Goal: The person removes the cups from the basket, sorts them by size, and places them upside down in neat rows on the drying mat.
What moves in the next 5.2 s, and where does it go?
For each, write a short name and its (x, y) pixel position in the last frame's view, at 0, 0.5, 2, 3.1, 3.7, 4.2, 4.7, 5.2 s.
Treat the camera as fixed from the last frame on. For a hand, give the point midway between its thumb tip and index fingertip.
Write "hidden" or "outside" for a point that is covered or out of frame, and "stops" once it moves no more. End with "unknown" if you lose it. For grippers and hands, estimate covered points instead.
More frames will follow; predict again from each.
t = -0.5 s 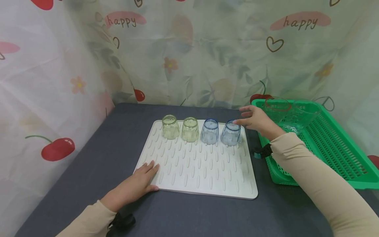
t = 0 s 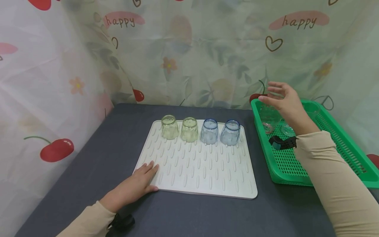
tall pink transparent cup: (271, 117) (271, 117) (272, 115) (272, 115) (274, 119) (284, 113) (289, 100) (264, 115)
right hand: (261, 90) (276, 92) (274, 102) (274, 104) (277, 106) (290, 99) (298, 87) (268, 106)

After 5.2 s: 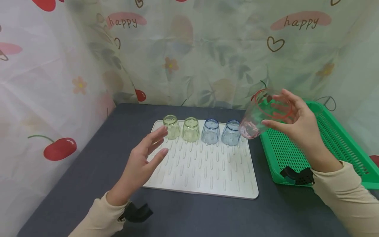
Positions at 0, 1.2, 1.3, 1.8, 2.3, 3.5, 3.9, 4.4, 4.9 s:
tall pink transparent cup: (265, 115) (210, 165) (209, 166) (208, 168) (206, 165) (198, 158) (207, 157) (217, 159) (207, 154)
left hand: (168, 139) (204, 158) (204, 159) (204, 160) (203, 156) (187, 148) (177, 148) (173, 153) (166, 157)
right hand: (269, 106) (210, 158) (209, 159) (208, 160) (209, 158) (212, 167) (225, 150) (221, 144) (209, 140)

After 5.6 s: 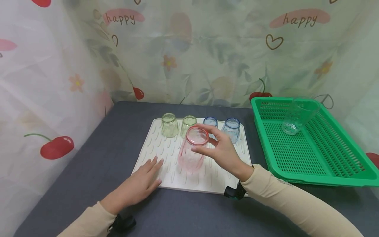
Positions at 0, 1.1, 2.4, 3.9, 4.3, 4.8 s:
tall pink transparent cup: (194, 150) (183, 149) stops
left hand: (163, 168) (162, 176) (163, 176) unknown
right hand: (194, 136) (181, 135) (180, 138) (186, 136) (200, 129) (238, 106)

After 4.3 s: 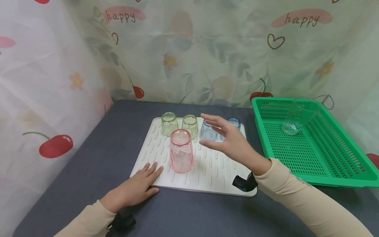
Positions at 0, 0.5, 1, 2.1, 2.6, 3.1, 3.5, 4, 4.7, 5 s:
tall clear cup: (299, 117) (299, 117) (299, 117) (299, 117) (301, 117) (301, 117) (301, 117) (301, 118) (287, 106) (276, 111)
right hand: (201, 129) (239, 106) (286, 86) (310, 97) (306, 103) (303, 108) (300, 109) (299, 106) (286, 97) (274, 104)

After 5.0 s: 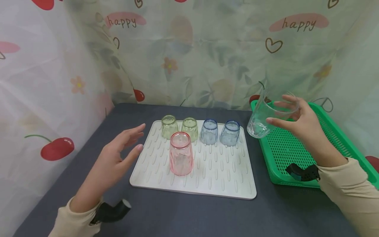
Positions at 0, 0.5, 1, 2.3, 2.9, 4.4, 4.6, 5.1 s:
tall clear cup: (271, 114) (241, 130) (217, 153) (206, 165) (199, 156) (220, 152) (219, 152) (217, 153)
left hand: (147, 137) (170, 140) (195, 153) (203, 159) (188, 149) (162, 146) (161, 150) (161, 164)
right hand: (272, 107) (242, 126) (217, 151) (206, 168) (215, 169) (223, 139) (221, 139) (218, 140)

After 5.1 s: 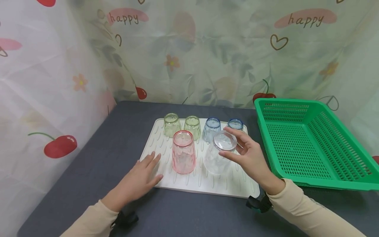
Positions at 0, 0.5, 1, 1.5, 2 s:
right hand: (221, 139) (217, 139) (215, 140) stops

